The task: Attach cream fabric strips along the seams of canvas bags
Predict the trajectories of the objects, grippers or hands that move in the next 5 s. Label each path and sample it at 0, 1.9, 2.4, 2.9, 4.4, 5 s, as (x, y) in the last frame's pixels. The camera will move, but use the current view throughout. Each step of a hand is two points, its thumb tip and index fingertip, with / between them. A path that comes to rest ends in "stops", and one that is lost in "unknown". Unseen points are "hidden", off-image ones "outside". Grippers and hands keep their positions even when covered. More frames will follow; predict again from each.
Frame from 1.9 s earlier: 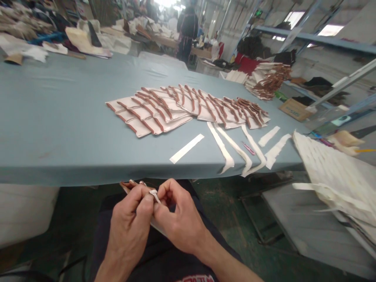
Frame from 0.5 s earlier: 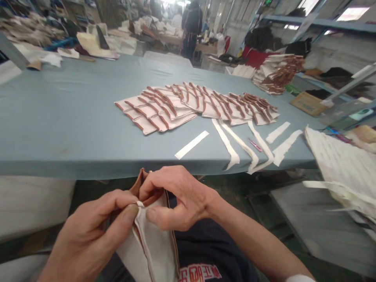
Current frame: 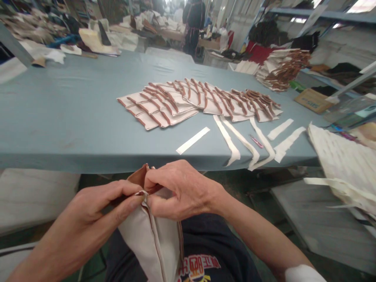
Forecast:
cream canvas bag with brown lining: (154, 235) (152, 228) (155, 228) (153, 219) (159, 213) (160, 211)
left hand: (140, 199)/(142, 205) (133, 204)/(143, 197) (140, 201)/(140, 213) (146, 184)/(133, 204) (151, 183)/(151, 201) (159, 180)/(156, 198)
right hand: (150, 201)/(153, 198) (149, 201)/(156, 200) (158, 201)/(158, 202) (145, 192)/(153, 187) (150, 191)/(159, 191) (154, 192)/(161, 184)

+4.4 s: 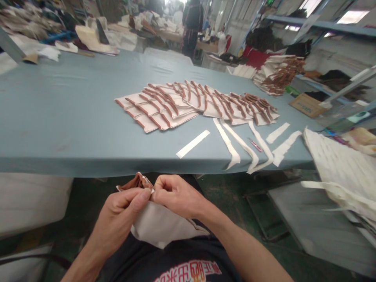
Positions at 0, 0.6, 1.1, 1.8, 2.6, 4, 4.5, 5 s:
cream canvas bag with brown lining: (159, 221) (161, 220) (162, 209) (157, 207) (165, 198) (175, 193) stops
cream fabric strip: (193, 144) (193, 144) (193, 144) (193, 144) (195, 138) (208, 119) (215, 105) (228, 79)
left hand: (152, 191)/(152, 209) (162, 188)/(157, 207) (166, 185)/(163, 199) unknown
right hand: (151, 199)/(161, 199) (156, 201)/(163, 192) (170, 201)/(168, 193) (163, 192)/(167, 186) (186, 150)/(183, 156) (219, 99)/(220, 101) unknown

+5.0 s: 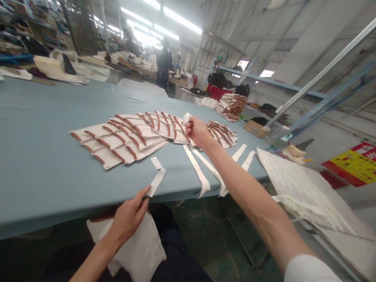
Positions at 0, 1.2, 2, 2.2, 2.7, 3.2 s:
cream canvas bag with brown lining: (136, 248) (136, 248) (136, 248) (136, 248) outside outside
cream fabric strip: (187, 119) (131, 244) (94, 281) (101, 275) (109, 260) outside
right hand: (187, 116)/(185, 120) (166, 231)/(166, 251) (190, 193)/(192, 192) (140, 246)/(139, 243) (123, 241)/(127, 252) outside

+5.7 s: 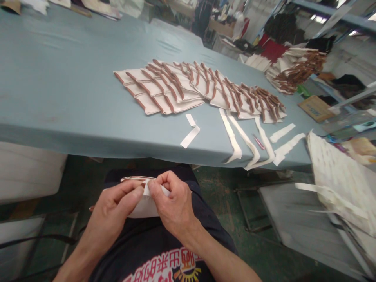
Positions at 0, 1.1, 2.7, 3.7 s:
cream canvas bag with brown lining: (143, 205) (139, 197) (161, 215) (170, 220)
cream fabric strip: (149, 189) (149, 192) (164, 193) (170, 232)
left hand: (145, 189)/(148, 197) (141, 192)/(148, 196) (151, 201)/(164, 201) (141, 194)/(151, 194)

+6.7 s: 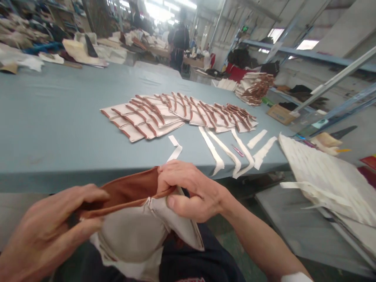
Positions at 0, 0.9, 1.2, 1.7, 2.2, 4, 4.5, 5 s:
cream canvas bag with brown lining: (144, 227) (148, 239) (149, 239) (145, 247) (143, 250) (140, 250) (144, 245) (152, 242)
right hand: (172, 202)/(171, 206) (144, 225)/(156, 207) (149, 212)/(157, 206) (147, 212)/(156, 213) (142, 214)/(151, 211) (144, 218)/(152, 207) (143, 209)/(147, 205) (146, 206)/(148, 203)

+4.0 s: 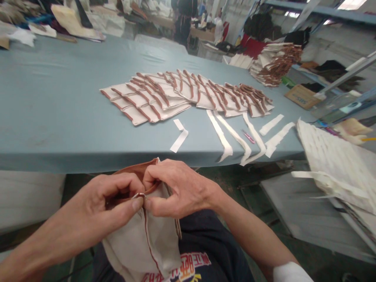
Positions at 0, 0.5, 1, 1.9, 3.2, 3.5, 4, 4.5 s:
cream canvas bag with brown lining: (144, 233) (148, 228) (156, 226) (150, 224) (149, 227) (149, 231) (154, 239) (152, 237)
right hand: (147, 203)/(155, 192) (146, 194)/(150, 189) (149, 191)/(151, 187) (145, 186)/(143, 190) (152, 193)/(155, 198) (154, 203)/(155, 204) (146, 228)/(152, 221) (146, 221)/(154, 217)

